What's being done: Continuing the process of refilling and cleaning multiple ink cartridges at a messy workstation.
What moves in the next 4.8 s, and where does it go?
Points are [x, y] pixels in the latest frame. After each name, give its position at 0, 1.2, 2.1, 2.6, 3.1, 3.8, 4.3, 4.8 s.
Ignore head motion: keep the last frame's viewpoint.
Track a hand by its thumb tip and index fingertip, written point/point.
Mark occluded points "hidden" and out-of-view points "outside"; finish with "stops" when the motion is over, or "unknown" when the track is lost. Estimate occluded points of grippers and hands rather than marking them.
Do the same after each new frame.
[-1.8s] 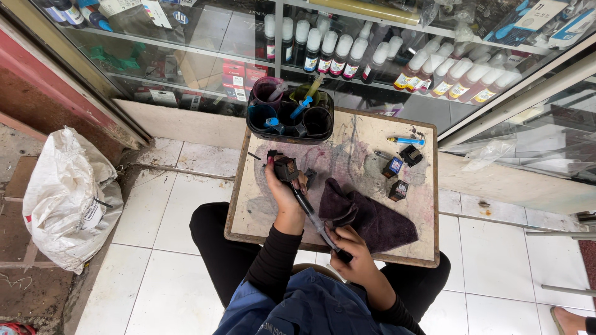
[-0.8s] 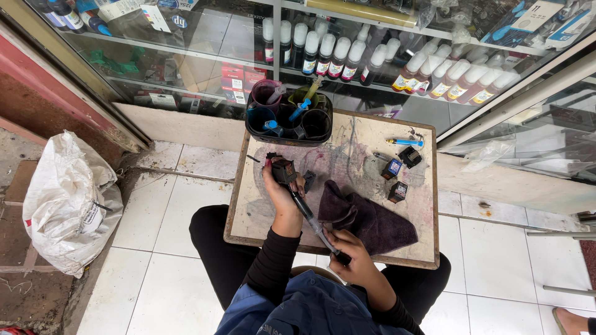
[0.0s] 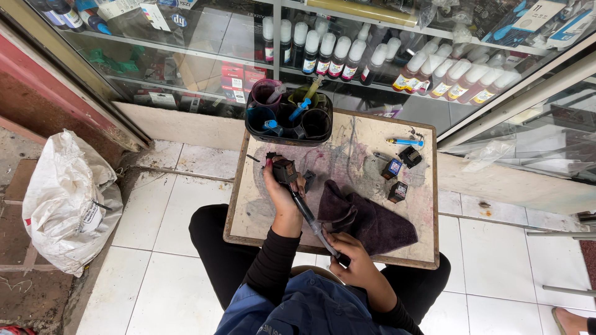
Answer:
black ink cartridge: [284, 172] [283, 171] [283, 171] [283, 171] [282, 171] [279, 171] [272, 167] [250, 188]
clear syringe with black ink: [316, 227] [314, 226] [314, 225] [314, 226] [314, 226] [315, 228] [325, 219] [355, 159]
left hand: [269, 163]/[289, 177] [268, 164]/[287, 184] [268, 163]/[289, 181] [269, 163]/[288, 179] [268, 163]/[287, 179] [264, 164]/[283, 180] [254, 161]/[267, 161] [232, 185]/[248, 181]
right hand: [331, 257]/[323, 236] [330, 256]/[321, 234] [330, 257]/[321, 234] [330, 257]/[320, 233] [330, 256]/[321, 232] [328, 253]/[321, 231] [326, 232]/[328, 223] [360, 165]/[354, 160]

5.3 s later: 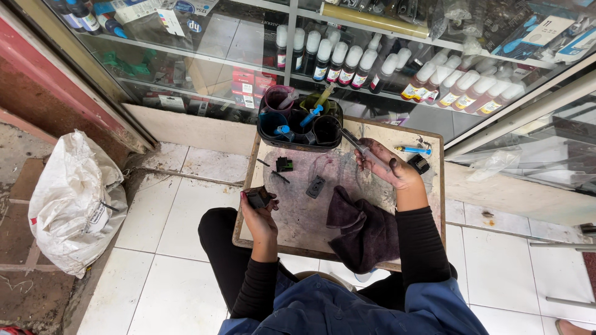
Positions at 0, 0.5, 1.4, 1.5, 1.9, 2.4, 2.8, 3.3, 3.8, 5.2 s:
black ink cartridge: [258, 197] [288, 202] [292, 204] [292, 204] [291, 204] [290, 205] [290, 205] [289, 204] [289, 204] [292, 191]
clear syringe with black ink: [366, 153] [361, 133] [357, 123] [358, 122] [359, 122] [360, 121] [359, 122] [359, 122] [358, 123] [350, 165]
left hand: [241, 195]/[255, 191] [276, 195]/[287, 199] [278, 195]/[291, 198] [278, 195]/[289, 198] [277, 195]/[290, 197] [276, 196]/[289, 199] [277, 196]/[289, 198] [276, 196]/[289, 199] [275, 196]/[288, 199] [282, 192]/[305, 188]
right hand: [400, 162]/[359, 142] [387, 108]/[356, 124] [369, 94]/[356, 115] [371, 94]/[357, 114] [367, 96]/[358, 114] [366, 97]/[358, 115] [366, 97]/[359, 116] [363, 96]/[358, 114] [361, 101]/[360, 116] [351, 175]/[353, 159]

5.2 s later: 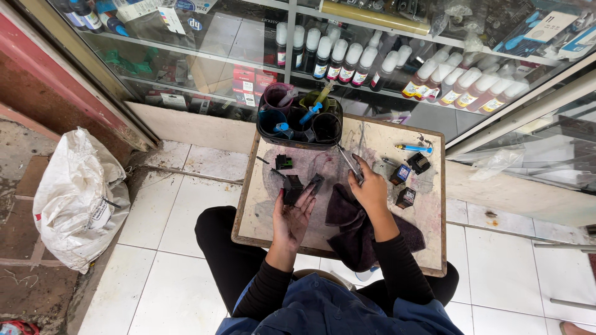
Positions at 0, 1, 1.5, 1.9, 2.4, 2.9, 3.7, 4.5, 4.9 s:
black ink cartridge: [292, 189] [307, 192] [314, 194] [316, 196] [315, 196] [312, 196] [314, 186] [322, 179] [310, 181]
clear syringe with black ink: [351, 164] [360, 220] [351, 226] [345, 227] [342, 227] [338, 226] [341, 226] [341, 225] [336, 225]
left hand: [282, 190]/[306, 186] [300, 191]/[307, 195] [307, 191]/[316, 193] [306, 192]/[315, 194] [307, 194]/[316, 196] [299, 192]/[314, 188] [300, 181]/[316, 176] [303, 177]/[336, 182] [293, 183]/[310, 180]
right hand: [352, 174]/[354, 158] [361, 223]/[360, 213] [356, 226]/[348, 224] [350, 229]/[342, 230] [349, 231]/[350, 248] [343, 235]/[339, 226] [348, 242]/[352, 231] [347, 242]/[352, 233] [341, 243]/[347, 239]

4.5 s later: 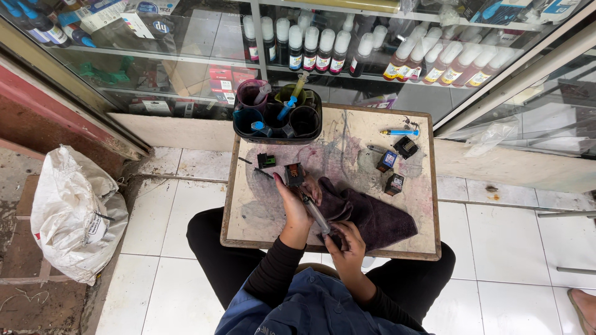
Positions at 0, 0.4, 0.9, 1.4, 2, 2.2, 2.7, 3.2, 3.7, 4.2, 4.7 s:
black ink cartridge: [294, 175] [287, 177] [282, 173] [277, 173] [274, 173] [283, 172] [251, 169] [254, 179] [263, 176] [275, 175] [288, 180]
clear syringe with black ink: [319, 219] [314, 219] [312, 225] [309, 223] [309, 221] [305, 213] [340, 197] [331, 124] [323, 125] [341, 173] [340, 194]
left hand: [275, 174]/[310, 176] [268, 181]/[288, 175] [261, 177]/[297, 189] [256, 178]/[291, 188] [255, 179]/[290, 191] [259, 178]/[297, 192] [239, 180]/[249, 160] [241, 188]/[257, 179] [249, 184]/[266, 179] [268, 180]/[277, 180] [279, 182]/[283, 190]
right hand: [326, 235]/[331, 226] [322, 237]/[327, 232] [319, 243]/[321, 239] [319, 244]/[314, 238] [316, 242]/[316, 223] [310, 229]/[319, 210] [351, 206]/[350, 200] [331, 111]/[331, 126] [332, 103]/[330, 119] [340, 175]/[352, 166] [344, 197]/[357, 197]

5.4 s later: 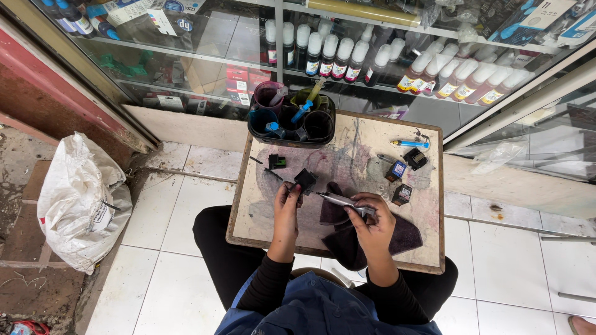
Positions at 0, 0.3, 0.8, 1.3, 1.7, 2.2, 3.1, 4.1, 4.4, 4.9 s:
black ink cartridge: [304, 181] [302, 179] [302, 178] [284, 178] [286, 180] [282, 180] [283, 174] [274, 174] [276, 172] [286, 179]
clear syringe with black ink: [346, 203] [343, 205] [342, 207] [315, 223] [320, 222] [316, 230] [314, 223] [343, 133] [339, 130] [349, 180]
left hand: [298, 185]/[297, 194] [298, 185]/[296, 193] [297, 184]/[296, 190] [263, 178]/[297, 186] [265, 180]/[302, 183] [261, 180]/[287, 186] [262, 174]/[282, 166] [259, 178]/[277, 181] [265, 177]/[279, 181] [277, 178]/[290, 179]
right hand: [345, 205]/[356, 206] [344, 207]/[351, 208] [341, 209]/[347, 209] [318, 243]/[321, 227] [324, 238]/[331, 222] [323, 245]/[328, 248] [318, 239]/[323, 227] [355, 107]/[350, 129] [355, 104]/[350, 124] [348, 189]/[350, 182]

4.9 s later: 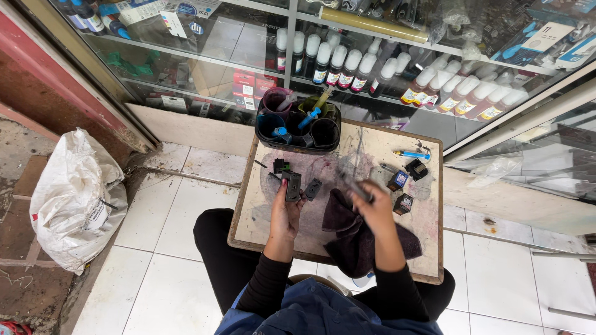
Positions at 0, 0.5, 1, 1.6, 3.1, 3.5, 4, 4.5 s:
black ink cartridge: [292, 184] [308, 190] [307, 188] [311, 190] [299, 185] [301, 183] stops
clear syringe with black ink: [355, 188] [344, 222] [345, 224] [346, 224] [320, 230] [320, 234] [318, 232] [322, 229]
left hand: [283, 183]/[295, 185] [299, 184]/[304, 191] [305, 184]/[304, 190] [310, 186]/[311, 193] [282, 179]/[296, 179] [285, 176]/[295, 178] stops
right hand: [353, 197]/[355, 190] [341, 226]/[344, 216] [343, 228]/[345, 220] [343, 228]/[347, 220] [323, 244]/[326, 236] [324, 249]/[328, 249] [326, 255]/[333, 259] [320, 252]/[329, 230]

